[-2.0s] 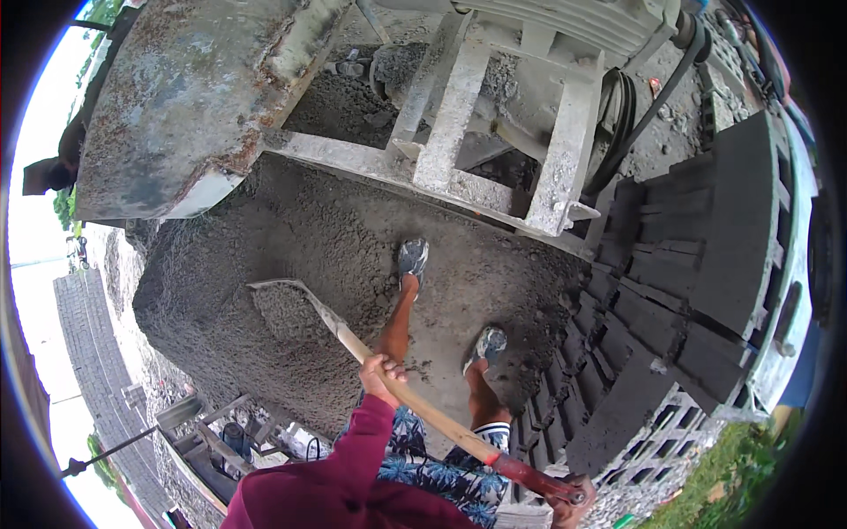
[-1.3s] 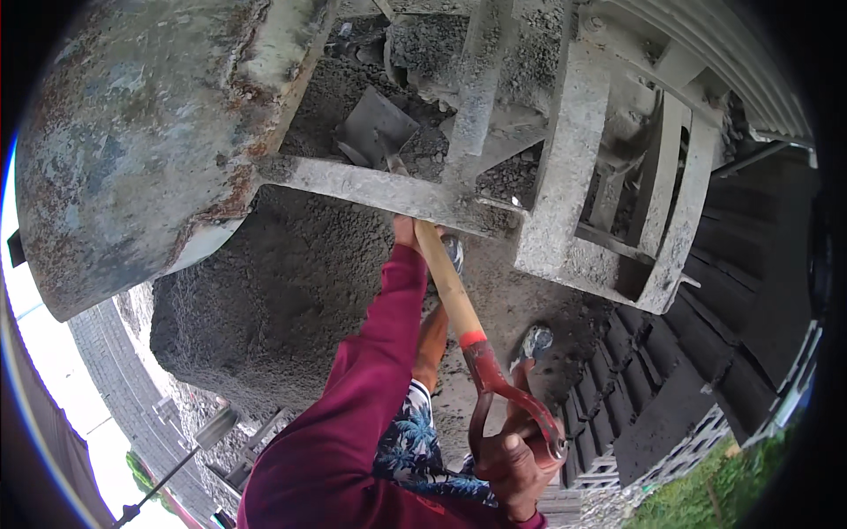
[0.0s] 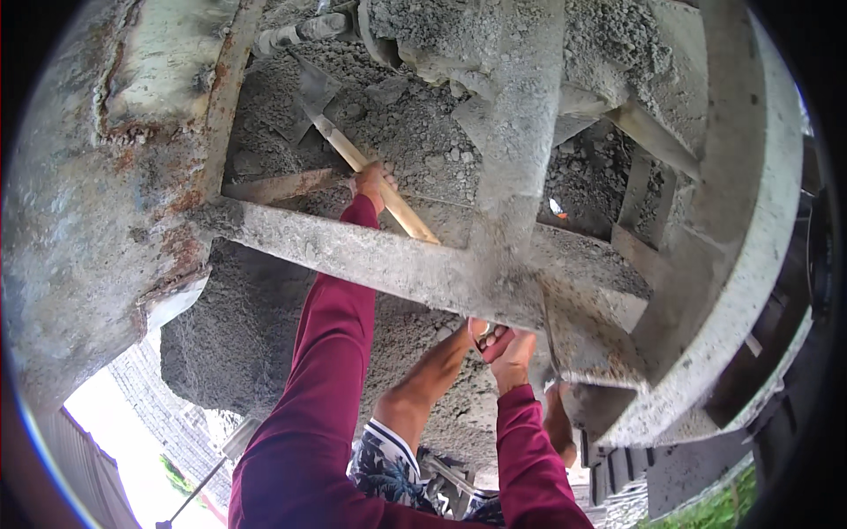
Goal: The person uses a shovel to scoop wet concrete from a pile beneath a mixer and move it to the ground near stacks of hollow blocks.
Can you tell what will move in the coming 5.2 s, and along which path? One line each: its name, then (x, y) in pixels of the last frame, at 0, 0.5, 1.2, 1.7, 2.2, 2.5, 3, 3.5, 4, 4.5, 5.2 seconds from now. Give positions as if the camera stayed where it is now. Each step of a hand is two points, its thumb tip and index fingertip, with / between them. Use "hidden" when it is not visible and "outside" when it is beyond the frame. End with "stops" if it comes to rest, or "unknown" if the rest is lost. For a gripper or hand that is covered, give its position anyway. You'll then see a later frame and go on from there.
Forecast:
wooden shovel with red D-grip: (401, 212) (531, 333) (472, 480) (396, 467) (381, 476) (314, 471) (272, 448) (282, 442) (310, 399) (319, 342) (370, 320)
left hand: (378, 158)/(379, 167) (524, 270)/(523, 278) (498, 469)/(500, 461) (405, 528)/(423, 527) outside outside outside (293, 526)/(305, 526) (325, 484)/(338, 482) (356, 449)/(372, 450) (470, 440)/(481, 440)
right hand: (512, 316)/(507, 325) (614, 470)/(605, 476) outside (470, 502)/(473, 497) (391, 452)/(399, 447) (325, 416)/(334, 413) (298, 388)/(308, 384) (296, 370)/(302, 374) (313, 326)/(321, 324) (326, 287)/(335, 278) (354, 288)/(363, 276)

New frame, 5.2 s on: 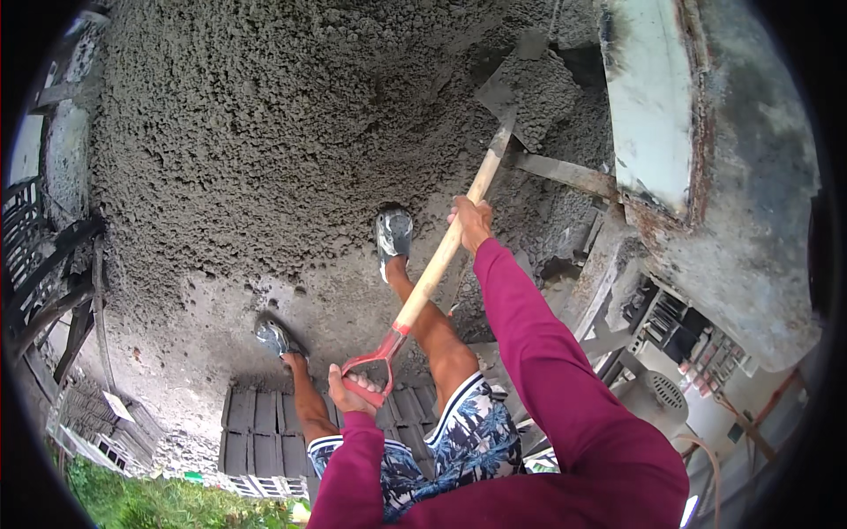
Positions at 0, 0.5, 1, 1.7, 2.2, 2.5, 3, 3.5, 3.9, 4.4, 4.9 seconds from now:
wooden shovel with red D-grip: (453, 238) (394, 256) (404, 328) (459, 177) (515, 171) (477, 180) (457, 231) (419, 261) (384, 234) (379, 315) (474, 212)
left hand: (328, 369)/(349, 381) (327, 434)/(339, 447) (282, 458)/(303, 469) (382, 287)/(378, 299) (446, 287)/(444, 294) (385, 249)/(395, 265) (324, 354)/(344, 366) (318, 443)/(334, 460) (332, 428)/(351, 435) (257, 487)/(281, 486) (394, 329)/(380, 337)
right hand: (456, 197)/(460, 203) (353, 316)/(384, 304) (420, 276)/(423, 280) (494, 118)/(498, 128) (522, 120)/(524, 128) (502, 135)/(502, 141) (458, 198)/(463, 203) (370, 312)/(398, 300) (309, 377)/(354, 335) (376, 301)/(378, 294) (494, 158)/(490, 165)

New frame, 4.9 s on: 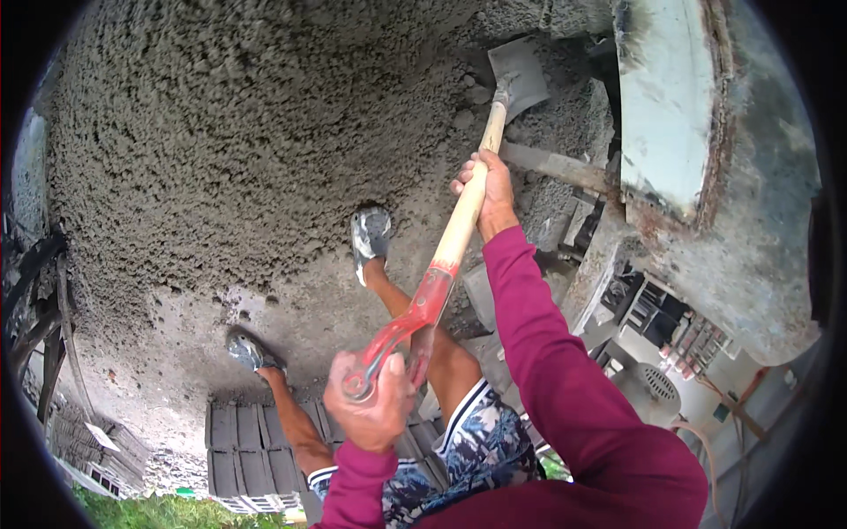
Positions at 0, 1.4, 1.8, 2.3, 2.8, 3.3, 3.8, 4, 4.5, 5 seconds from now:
wooden shovel with red D-grip: (466, 216) (448, 143) (405, 246) (422, 284) (483, 202) (532, 179) (437, 233) (399, 302) (436, 420) (458, 437)
left hand: (387, 367)/(369, 372) (328, 209)/(341, 226) (273, 386)/(297, 391) (289, 440)/(315, 442) (367, 373)/(371, 374) (496, 269)/(483, 277) (276, 392)/(302, 395) (251, 479)/(279, 484) outside (455, 405)/(452, 407)
right hand: (480, 150)/(475, 157) (467, 101)/(468, 107) (397, 227)/(402, 233) (403, 278)/(407, 280) (485, 154)/(481, 163) (529, 135)/(529, 143) (436, 200)/(434, 204) (377, 290)/(381, 290) outside/(380, 522) outside/(453, 520)

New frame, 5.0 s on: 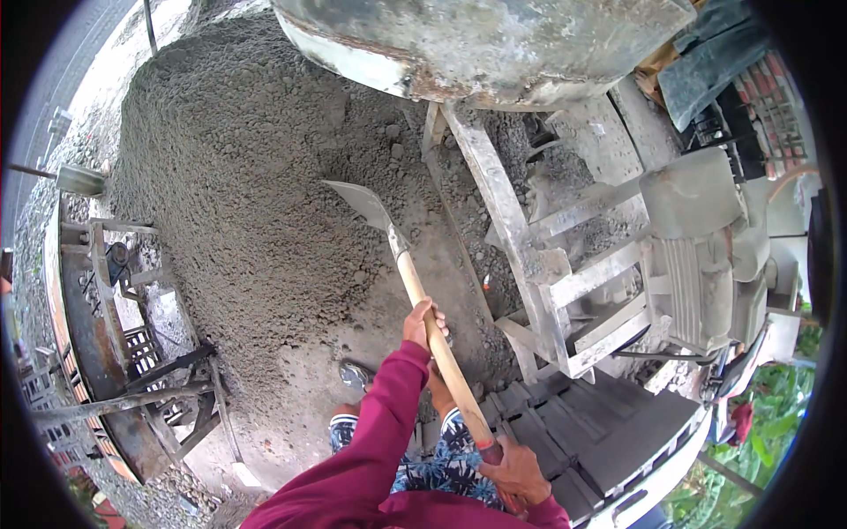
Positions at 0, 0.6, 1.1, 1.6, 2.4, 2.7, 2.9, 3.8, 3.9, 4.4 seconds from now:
wooden shovel with red D-grip: (429, 321) (468, 370) (426, 296) (441, 333) (440, 257) (417, 310) (431, 302) (423, 243) (426, 257) (408, 323)
left hand: (419, 297)/(435, 308) (473, 358)/(469, 360) (427, 281)/(425, 284) (441, 316)/(438, 318) (432, 229)/(429, 233) (417, 275)/(416, 282) (430, 274)/(425, 277) (416, 207)/(413, 210) (419, 220)/(415, 222) (399, 280)/(398, 288)
right hand: (487, 463)/(502, 450) (533, 501)/(524, 498) (498, 436)/(499, 439) (526, 477)/(514, 472) (519, 377)/(519, 381) (534, 453)/(534, 457) (513, 457)/(507, 461) (478, 337)/(475, 338) (486, 356)/(484, 357) (516, 471)/(515, 466)

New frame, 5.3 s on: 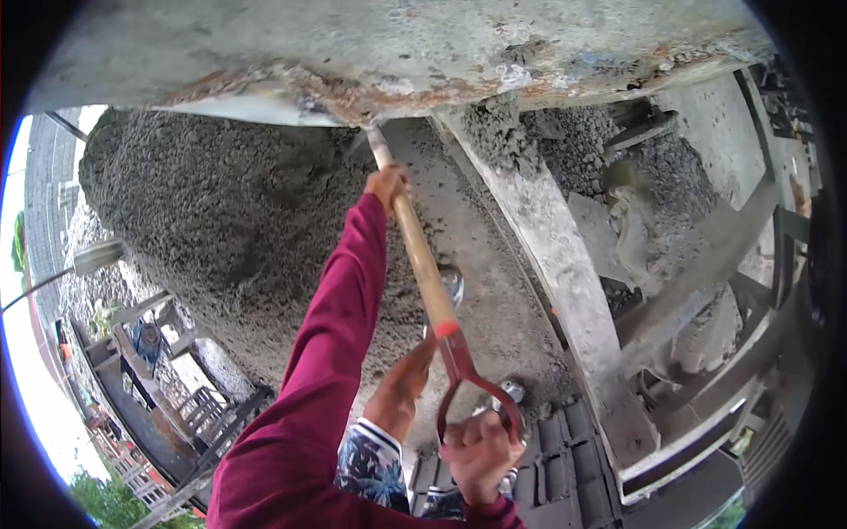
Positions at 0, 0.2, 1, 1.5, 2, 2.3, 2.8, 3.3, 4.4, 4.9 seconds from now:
wooden shovel with red D-grip: (421, 258) (417, 229) (474, 346) (421, 488) outside outside outside hidden hidden hidden
left hand: (412, 168)/(414, 176) (373, 146)/(379, 161) (470, 298)/(468, 302) (393, 457)/(398, 449) outside (175, 528)/outside (335, 450)/(339, 452) (192, 482)/(201, 480) unknown
right hand: (493, 422)/(491, 437) (463, 337)/(465, 345) (546, 495)/(538, 492) outside unknown

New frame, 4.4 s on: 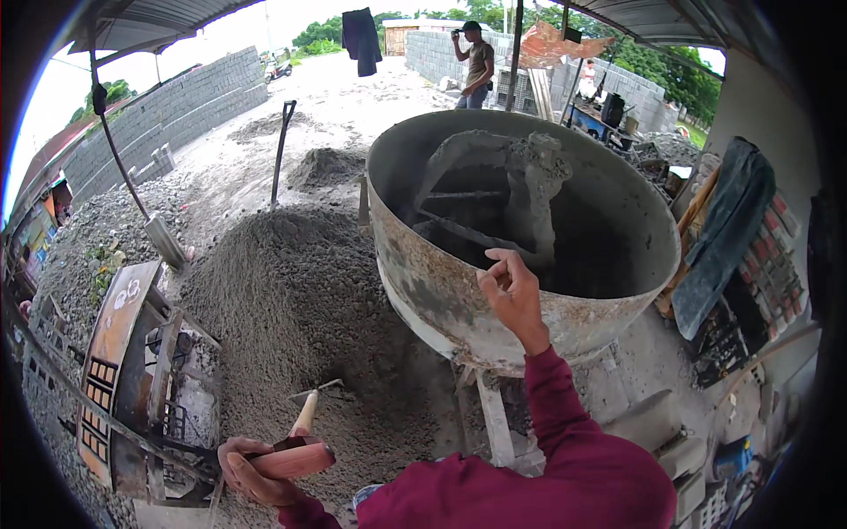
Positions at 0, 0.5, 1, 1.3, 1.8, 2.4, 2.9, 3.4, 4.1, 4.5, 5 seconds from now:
wooden shovel with red D-grip: (303, 423) (301, 432) (300, 420) (314, 419) (307, 407) (315, 408) (310, 412) (307, 412) (307, 408) (301, 411) (309, 404)
left hand: (230, 456)/(255, 455) (225, 464)/(250, 459) (206, 461)/(228, 451) (244, 466)/(217, 457) (213, 457)/(217, 441) (199, 449)/(211, 432) (200, 454)/(213, 435) (222, 457)/(193, 442) (225, 460)/(223, 435) (201, 461)/(212, 436) (241, 449)/(204, 445)
right hand: (483, 274)/(491, 253) (537, 91)/(573, 43) (571, 254)/(582, 247) (570, 271)/(579, 266) (570, 269)/(573, 270) stops

